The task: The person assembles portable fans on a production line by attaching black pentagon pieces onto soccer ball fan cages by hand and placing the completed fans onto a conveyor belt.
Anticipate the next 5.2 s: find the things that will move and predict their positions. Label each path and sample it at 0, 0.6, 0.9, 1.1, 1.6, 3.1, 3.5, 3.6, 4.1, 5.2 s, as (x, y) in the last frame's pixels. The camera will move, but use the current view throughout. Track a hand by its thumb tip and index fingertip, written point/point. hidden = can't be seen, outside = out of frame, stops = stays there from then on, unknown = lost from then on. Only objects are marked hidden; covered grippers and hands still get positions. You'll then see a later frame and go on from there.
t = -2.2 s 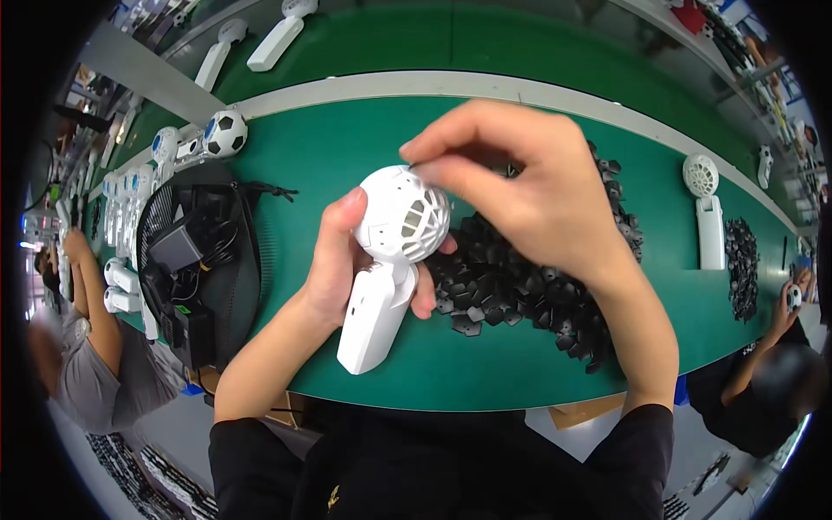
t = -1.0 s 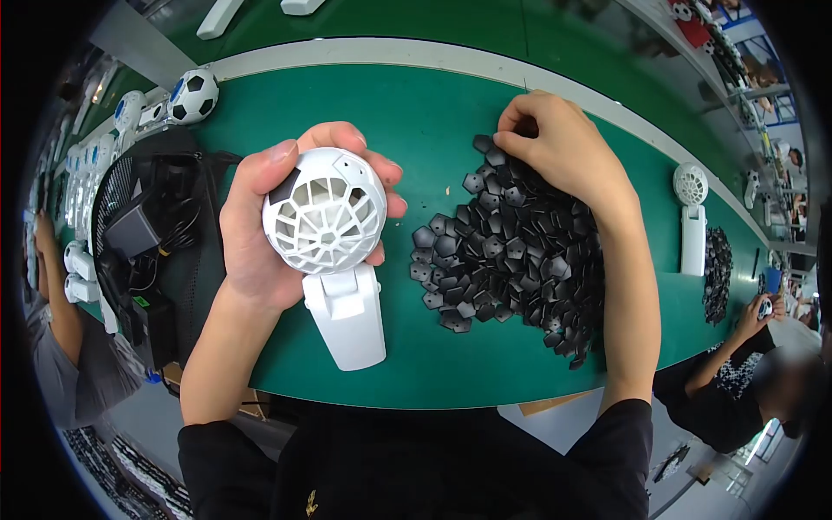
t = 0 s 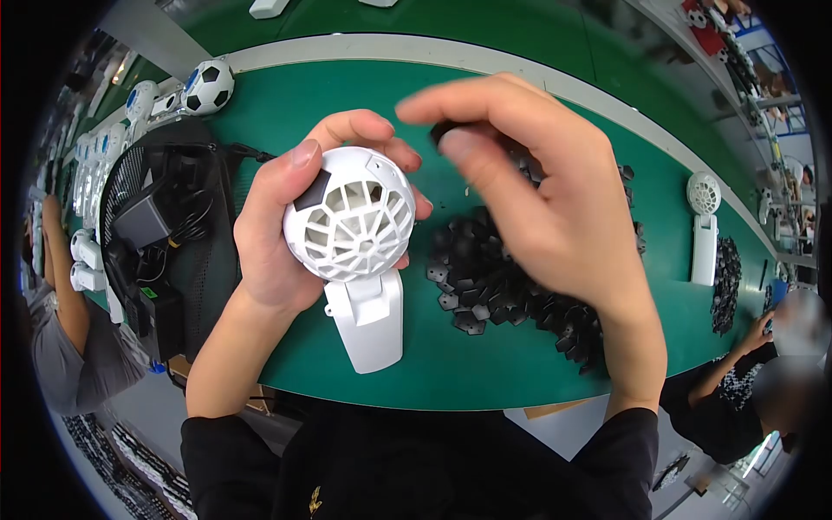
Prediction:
white soccer ball handheld fan: (356, 255) (476, 278) (466, 277) (472, 266) (348, 286) (378, 273) (375, 252) (378, 253) (386, 252) (351, 256)
black pentagon piece: (312, 191) (297, 203) hidden hidden hidden (283, 178) (349, 141) (349, 142) (355, 142) (366, 139)
black pentagon piece: (445, 133) (390, 170) (362, 191) hidden hidden (348, 156) hidden hidden hidden hidden
black pentagon piece: hidden (517, 143) (517, 143) (504, 145) (432, 196) hidden hidden hidden hidden hidden
black pentagon piece: hidden hidden hidden hidden hidden hidden hidden hidden (504, 162) (397, 206)
left hand: (285, 135)/(390, 129) (276, 215)/(345, 163) (264, 216)/(341, 182) (280, 190)/(353, 169) (291, 136)/(359, 146) (267, 148)/(338, 139) (323, 145)/(361, 120) (326, 145)/(364, 120) (329, 144)/(368, 120) (350, 147)/(374, 121)
right hand: (461, 142)/(433, 116) (421, 220)/(437, 217) (542, 117)/(547, 110) (513, 133)/(524, 122) (462, 208)/(460, 203) (526, 133)/(538, 128) (508, 158)/(524, 153) (515, 151)/(528, 148) (520, 162)/(534, 153) (418, 212)/(399, 175)

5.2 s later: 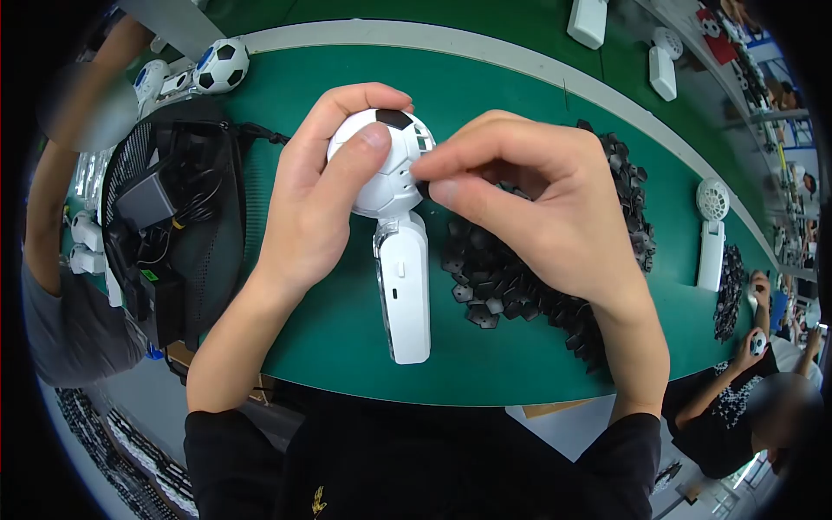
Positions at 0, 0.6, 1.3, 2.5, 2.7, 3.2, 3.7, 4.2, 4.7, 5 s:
white soccer ball handheld fan: (394, 226) (358, 230) (282, 58) (299, 78) stops
white soccer ball handheld fan: (588, 19) (588, 19) (588, 19) (518, 10) (322, 159) (389, 255) (396, 244) (402, 238) (410, 262) (398, 262)
black pentagon piece: (394, 118) (365, 102) hidden hidden hidden hidden hidden hidden hidden hidden
black pentagon piece: hidden hidden hidden hidden hidden hidden hidden (447, 192) (404, 206) (383, 214)
left hand: (378, 125)/(402, 102) (399, 169)/(378, 95) (408, 260)/(431, 248) (295, 106)/(357, 67) (200, 131)/(283, 51) (301, 143)/(411, 131) (352, 133)/(406, 122) (373, 128)/(414, 121) (433, 204)/(391, 107) (410, 219)/(368, 104)
right hand: (446, 196)/(428, 156) (430, 179)/(430, 123) (358, 95)/(327, 56) (584, 80)/(562, 14) (476, 285)/(441, 200) (534, 178)/(538, 161) (541, 145)/(510, 129) (462, 200)/(448, 165) (489, 221)/(493, 179) (521, 206)/(517, 169)

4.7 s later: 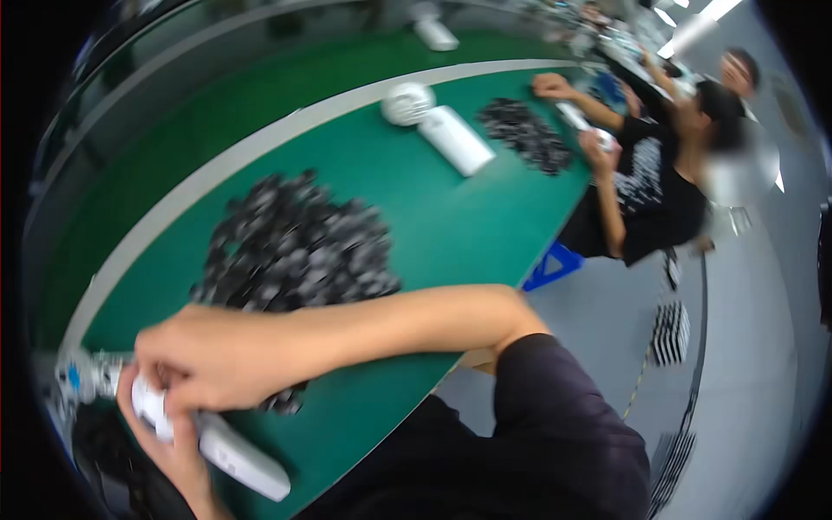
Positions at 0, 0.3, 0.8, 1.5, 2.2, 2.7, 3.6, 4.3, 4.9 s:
white soccer ball handheld fan: (208, 439) (209, 444) (212, 452) (211, 445) (220, 452) (203, 437) (164, 433) (154, 441) (156, 440)
black pentagon piece: (175, 418) (177, 426) (184, 442) (177, 437) (176, 435) (165, 442) hidden hidden hidden
left hand: (180, 407)/(132, 364) (177, 427)/(126, 371) (153, 419)/(143, 369) (130, 385)/(166, 361) (135, 381)/(156, 363) (129, 395)/(142, 369) (120, 407)/(134, 378) stops
right hand: (184, 408)/(171, 381) (186, 385)/(176, 358) (216, 317)/(220, 303) (155, 371)/(150, 359) (183, 398)/(183, 384) (175, 261)/(162, 237) (220, 267)/(214, 258) (162, 393)/(140, 381) (160, 377)/(140, 377)

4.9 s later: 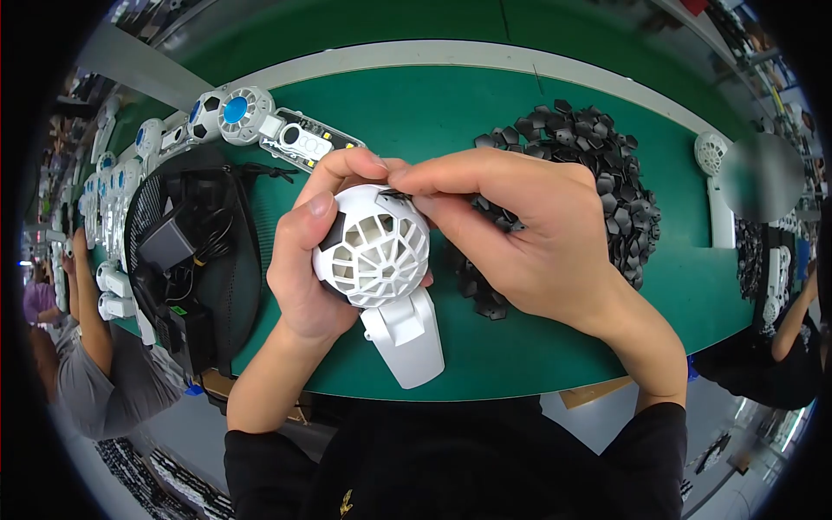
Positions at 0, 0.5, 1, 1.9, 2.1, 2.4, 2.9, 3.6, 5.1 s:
white soccer ball handheld fan: (386, 283) (423, 302) (394, 288) (390, 342) (355, 337) (498, 112) (684, 50) stops
white soccer ball handheld fan: (718, 188) (718, 188) (718, 188) (718, 188) (718, 188) (718, 188) (718, 188) (697, 157) (375, 242)
black pentagon piece: (331, 231) (316, 243) hidden hidden hidden hidden hidden hidden hidden
black pentagon piece: (395, 195) (364, 219) (358, 190) hidden hidden hidden hidden hidden hidden
left hand: (309, 194)/(379, 169) (290, 256)/(355, 197) (278, 202)/(347, 177) (265, 244)/(318, 220) (225, 232)/(282, 180) (226, 169)/(244, 109) (331, 223)/(346, 214) (406, 253)/(412, 231) (298, 172)/(394, 144)
right hand: (435, 202)/(411, 179) (463, 241)/(441, 220) (588, 118)/(591, 111) (404, 297)/(414, 249) (401, 313)/(395, 240) (498, 111)/(466, 98) (658, 114)/(652, 96) (697, 182)/(711, 152) (519, 166)/(512, 146)

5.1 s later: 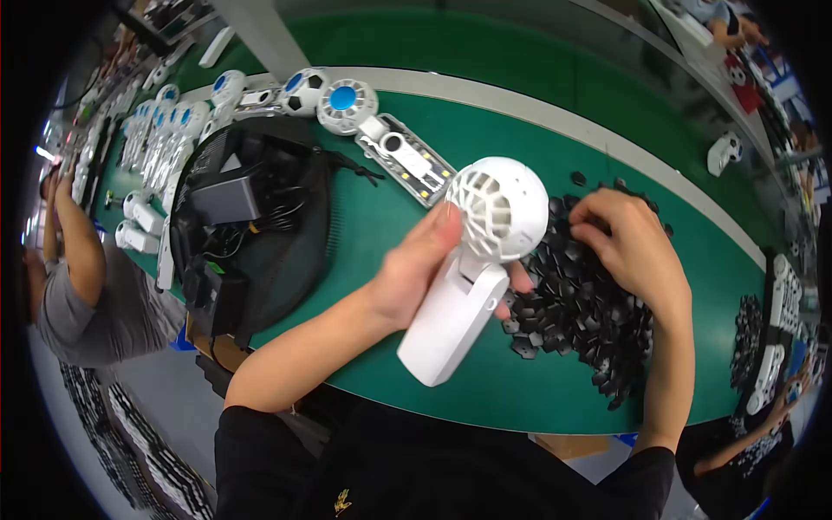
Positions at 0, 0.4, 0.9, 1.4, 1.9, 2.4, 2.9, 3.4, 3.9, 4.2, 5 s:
white soccer ball handheld fan: (473, 264) (478, 287) (511, 296) (490, 305) (516, 303) (491, 291) (484, 283) (496, 287) (504, 298) (487, 296) (491, 308)
black pentagon piece: hidden (565, 225) (539, 230) hidden hidden hidden hidden hidden hidden (523, 240) (525, 254)
black pentagon piece: hidden hidden hidden hidden hidden hidden (565, 215) (497, 263) (499, 291) (459, 276) (455, 287)
black pentagon piece: hidden hidden hidden hidden hidden hidden hidden (599, 196) (581, 180) (553, 206) (493, 262)
left hand: (447, 187)/(512, 188) (437, 185)/(519, 198) (487, 262)/(512, 187) (461, 270)/(472, 192) (479, 269)/(471, 196) (461, 217)/(477, 191) (465, 193)/(485, 181) (508, 272)/(502, 193) (516, 268)/(513, 201) (475, 183)/(514, 211) (454, 190)/(519, 223)
right hand: (587, 232)/(586, 215) (579, 228)/(576, 220) (559, 249)/(555, 224) (468, 331)/(510, 224) (483, 331)/(526, 236) (588, 209)/(584, 191) (571, 224)/(573, 217) (522, 261)/(529, 247) (594, 177)/(598, 166) (558, 213)/(552, 195) (527, 269)/(502, 254)

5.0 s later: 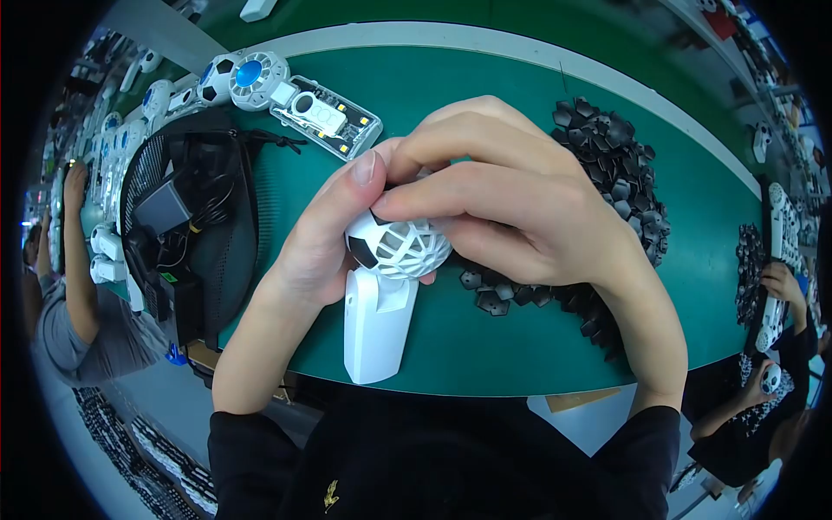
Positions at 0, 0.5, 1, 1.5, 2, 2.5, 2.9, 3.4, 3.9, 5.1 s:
white soccer ball handheld fan: (386, 276) (426, 272) (404, 270) (385, 261) (388, 266) (384, 301) (282, 288) outside stops
white soccer ball handheld fan: hidden hidden hidden hidden hidden hidden outside outside outside (116, 147)
black pentagon piece: (447, 197) (448, 209) (417, 181) (389, 160) (381, 161) (356, 195) (268, 134) hidden hidden hidden
black pentagon piece: (361, 252) (355, 257) (340, 252) (323, 239) (320, 247) hidden hidden hidden hidden hidden
black pentagon piece: (381, 214) (401, 202) (358, 200) (332, 181) (324, 186) (295, 217) (191, 208) hidden hidden hidden
black pentagon piece: hidden hidden (520, 122) (438, 188) (417, 206) (394, 252) (343, 177) hidden hidden hidden
left hand: (331, 137)/(438, 160) (365, 168)/(436, 167) (349, 169)/(402, 156) (320, 140)/(368, 135) (299, 150)/(360, 138) (273, 168)/(338, 171) (187, 159)/(256, 118) (324, 210)/(338, 172) (110, 204)/(114, 187) unknown
right hand: (450, 215)/(402, 202) (503, 150)/(476, 125) (534, 114)/(541, 105) (458, 194)/(440, 182) (426, 214)/(428, 190) (397, 268)/(443, 217) (358, 316)/(355, 198) (611, 27)/(592, 27) (549, 41)/(530, 35) (205, 253)/(193, 73)

